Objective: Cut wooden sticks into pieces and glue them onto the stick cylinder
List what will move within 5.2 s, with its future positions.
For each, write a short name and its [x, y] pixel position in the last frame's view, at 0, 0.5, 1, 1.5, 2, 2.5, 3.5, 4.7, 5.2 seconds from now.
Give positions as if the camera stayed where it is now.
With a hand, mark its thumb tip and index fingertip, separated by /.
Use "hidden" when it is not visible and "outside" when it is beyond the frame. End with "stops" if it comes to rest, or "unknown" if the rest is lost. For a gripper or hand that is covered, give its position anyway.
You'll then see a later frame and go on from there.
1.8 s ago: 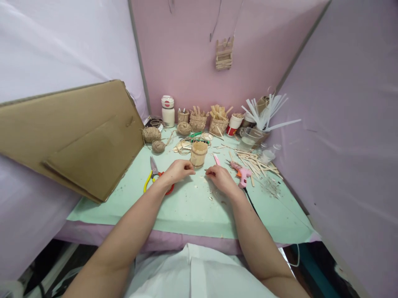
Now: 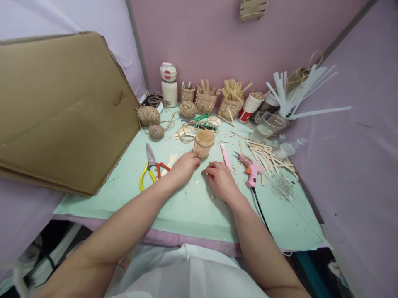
small cut wooden piece: hidden hidden hidden hidden hidden hidden [200, 175] [200, 167] [201, 166]
right hand: [209, 173]/[200, 173] [209, 171]/[204, 171] [208, 172]/[202, 167] [214, 173]/[207, 167] [212, 175]/[208, 177] [211, 173]/[207, 175] [204, 174]/[202, 175] [204, 166]/[202, 168] [207, 164]/[205, 164]

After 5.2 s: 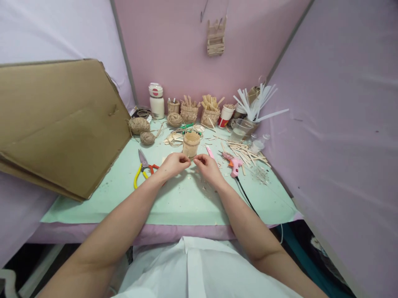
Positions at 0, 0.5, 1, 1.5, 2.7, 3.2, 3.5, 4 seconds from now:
pink hot glue gun: [234, 164] [235, 163] [235, 153] [224, 161] [215, 161] stops
small cut wooden piece: [191, 161] [189, 157] [186, 152] stops
left hand: [190, 163]/[190, 166] [188, 157]/[188, 159] [186, 152]/[186, 153] [187, 150]/[186, 151] [187, 153]/[188, 154] stops
right hand: [196, 159]/[194, 160] [232, 167]/[237, 173] [233, 157]/[237, 157] [216, 166]/[219, 163] [218, 158]/[212, 167] stops

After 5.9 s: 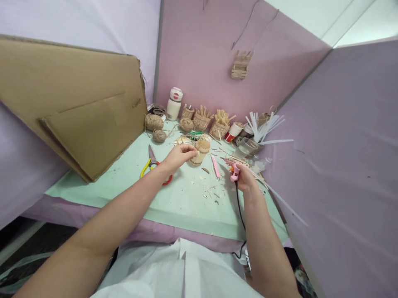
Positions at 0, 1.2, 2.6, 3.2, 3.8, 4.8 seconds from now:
small cut wooden piece: [198, 152] [197, 154] [196, 161] stops
left hand: [199, 152]/[198, 153] [198, 154]/[197, 155] [196, 160]/[195, 162] stops
right hand: [235, 161]/[234, 165] [199, 177]/[196, 178] [201, 160]/[200, 161] stops

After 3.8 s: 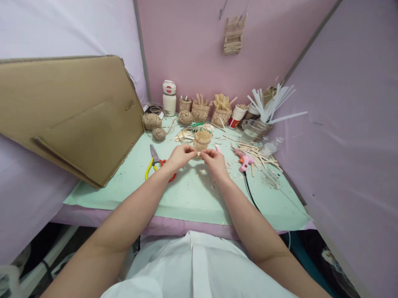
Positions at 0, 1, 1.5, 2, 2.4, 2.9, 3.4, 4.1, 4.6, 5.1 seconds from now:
small cut wooden piece: [198, 153] [197, 153] [198, 154] [198, 154] [198, 154] [198, 152] [198, 152] [196, 145] [195, 142] [197, 141]
small cut wooden piece: [200, 153] [199, 153] [199, 154] [200, 154] [200, 154] [200, 153] [200, 152] [198, 145] [197, 142] [198, 141]
left hand: [197, 153]/[197, 155] [198, 153]/[198, 155] [198, 153]/[197, 155] [199, 153]/[198, 155] [198, 154]/[198, 156] [198, 152]/[197, 154] [199, 152]/[198, 155] [197, 145]/[195, 147] [196, 142]/[194, 143] [196, 141]/[195, 143]
right hand: [201, 153]/[200, 154] [201, 153]/[200, 154] [201, 154]/[200, 154] [201, 154]/[201, 155] [202, 154]/[200, 154] [202, 153]/[200, 156] [201, 154]/[199, 157] [237, 157]/[235, 160] [240, 160]/[244, 166] unknown

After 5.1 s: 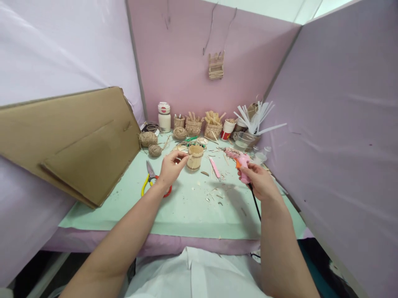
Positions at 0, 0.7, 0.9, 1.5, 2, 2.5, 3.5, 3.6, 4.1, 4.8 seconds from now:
pink hot glue gun: [238, 168] [239, 167] [236, 171] [235, 177] [236, 177] [236, 177] [237, 177] [237, 177] [237, 175] [232, 169]
small cut wooden piece: [190, 156] [192, 163] [194, 170] [201, 178] [201, 179] [202, 180] [202, 180] [202, 180] [200, 176] [192, 169]
small cut wooden piece: [191, 156] hidden hidden hidden hidden hidden hidden hidden hidden [194, 169]
left hand: [188, 156]/[188, 157] [190, 167]/[193, 165] [190, 175]/[194, 174] [194, 182]/[201, 182] [195, 183]/[201, 183] [195, 183]/[200, 182] [196, 183]/[200, 183] [196, 183]/[200, 183] [194, 180]/[198, 178] [195, 168]/[193, 171]

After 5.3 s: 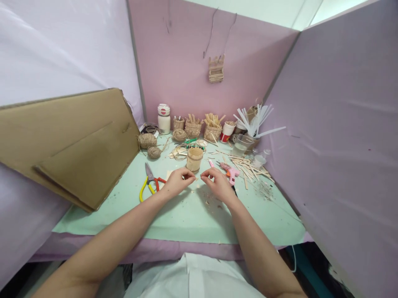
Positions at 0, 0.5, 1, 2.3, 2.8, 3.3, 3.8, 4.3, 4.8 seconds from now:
small cut wooden piece: [196, 177] [197, 177] [205, 163] [199, 163] [199, 164] [200, 164] [200, 164] [199, 165] hidden
small cut wooden piece: [197, 177] [198, 177] [206, 163] [200, 163] [200, 164] [200, 164] [201, 164] [200, 165] hidden
left hand: [195, 177]/[195, 180] [196, 177]/[196, 179] [197, 173]/[189, 155] [203, 169]/[197, 156] stops
right hand: [203, 177]/[201, 178] [201, 179]/[200, 181] [207, 163]/[205, 165] [202, 162]/[200, 164] [202, 163]/[200, 165] [203, 164]/[201, 166] [204, 164]/[202, 164] [203, 165]/[204, 166] [206, 164]/[206, 164]

